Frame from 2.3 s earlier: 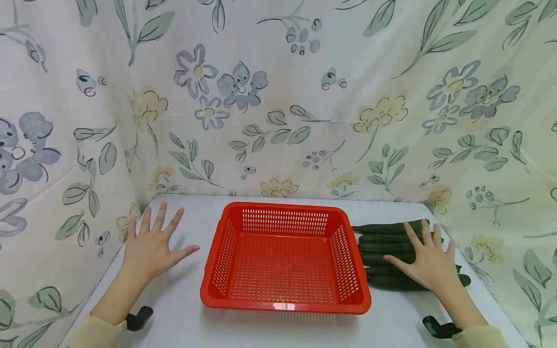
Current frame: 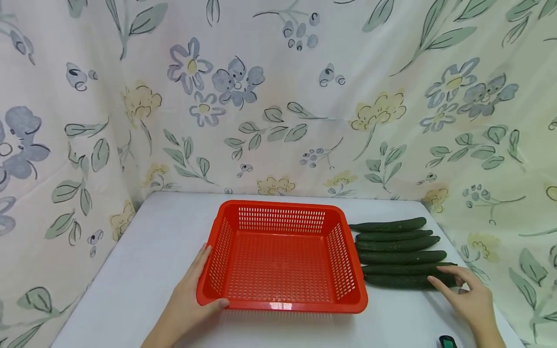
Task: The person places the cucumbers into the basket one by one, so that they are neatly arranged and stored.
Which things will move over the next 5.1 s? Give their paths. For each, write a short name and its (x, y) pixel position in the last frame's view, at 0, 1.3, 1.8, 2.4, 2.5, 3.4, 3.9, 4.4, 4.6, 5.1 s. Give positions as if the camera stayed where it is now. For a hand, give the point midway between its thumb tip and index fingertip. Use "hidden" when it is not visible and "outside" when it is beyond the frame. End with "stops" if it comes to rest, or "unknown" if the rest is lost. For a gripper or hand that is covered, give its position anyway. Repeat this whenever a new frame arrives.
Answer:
dark green cucumber: (413, 282) (415, 283) (417, 283) (420, 287) (420, 287) (421, 286) (424, 276) (423, 261) (422, 256) (411, 242)
right hand: (436, 275) (405, 285) (403, 289) (410, 288) (410, 288) (411, 289) (413, 277) (411, 261) (409, 255) (400, 241)

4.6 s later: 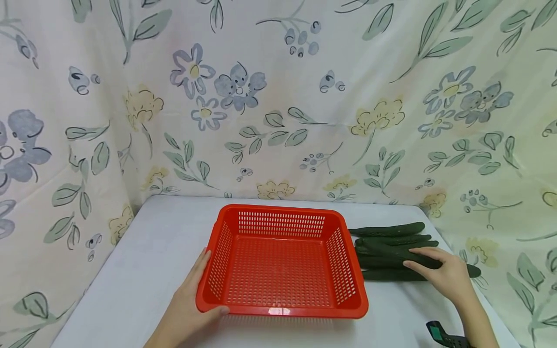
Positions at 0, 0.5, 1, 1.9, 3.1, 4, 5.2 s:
dark green cucumber: (421, 260) (411, 246) (400, 236) (365, 217) (316, 202) (284, 206) (276, 234)
right hand: (409, 259) (400, 245) (389, 237) (357, 218) (309, 203) (277, 209) (268, 234)

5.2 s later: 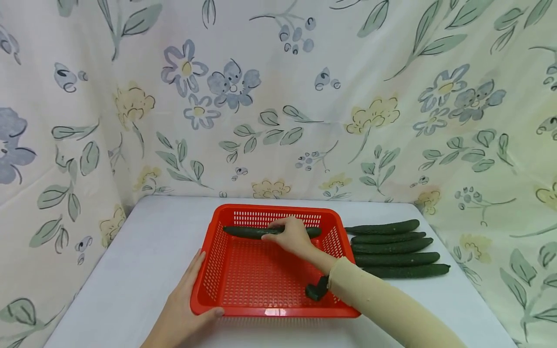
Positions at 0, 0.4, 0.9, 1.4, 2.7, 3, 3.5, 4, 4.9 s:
right hand: (264, 234) (266, 240) (270, 238) (280, 220) (375, 242) (390, 251) (406, 266) (401, 277) (400, 281)

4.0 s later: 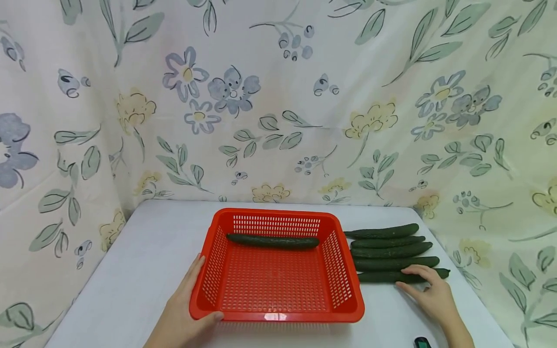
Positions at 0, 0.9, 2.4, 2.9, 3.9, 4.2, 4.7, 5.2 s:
long dark green cucumber: (402, 276) (407, 282) (410, 286) (412, 287) (415, 270) (413, 266) (412, 260) (409, 251)
right hand: (400, 281) (400, 285) (406, 289) (405, 288) (411, 273) (410, 267) (408, 260) (406, 251)

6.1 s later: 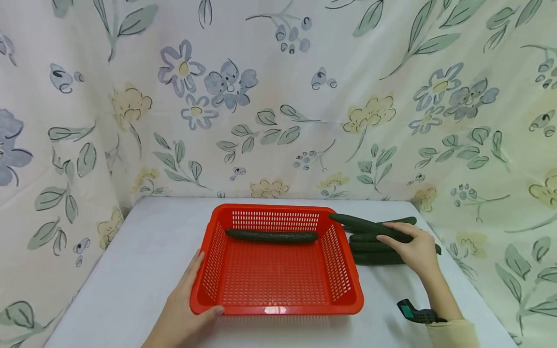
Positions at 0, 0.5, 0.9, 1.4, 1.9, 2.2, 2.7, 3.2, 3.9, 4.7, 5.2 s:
long dark green cucumber: (386, 230) (370, 228) (359, 224) (343, 217) (332, 210) (323, 207) (305, 201) (287, 196) (276, 206) (273, 232) (274, 245)
right hand: (382, 231) (367, 228) (355, 225) (340, 218) (331, 211) (321, 208) (304, 203) (287, 197) (275, 209) (270, 235) (270, 249)

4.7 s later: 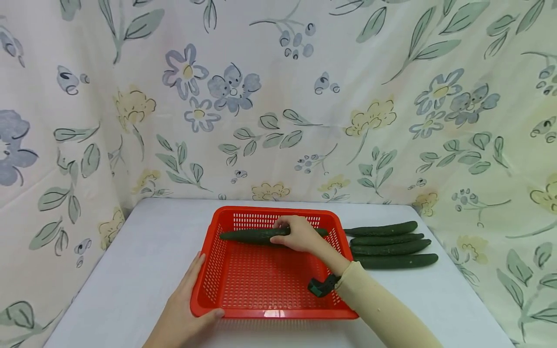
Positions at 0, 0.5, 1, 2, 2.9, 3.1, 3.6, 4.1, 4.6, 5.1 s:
long dark green cucumber: (274, 235) (275, 248) (278, 256) (277, 254) stops
right hand: (271, 237) (271, 252) (274, 259) (278, 256) (291, 233) (302, 227) (342, 228) (379, 244) (398, 252) (402, 257)

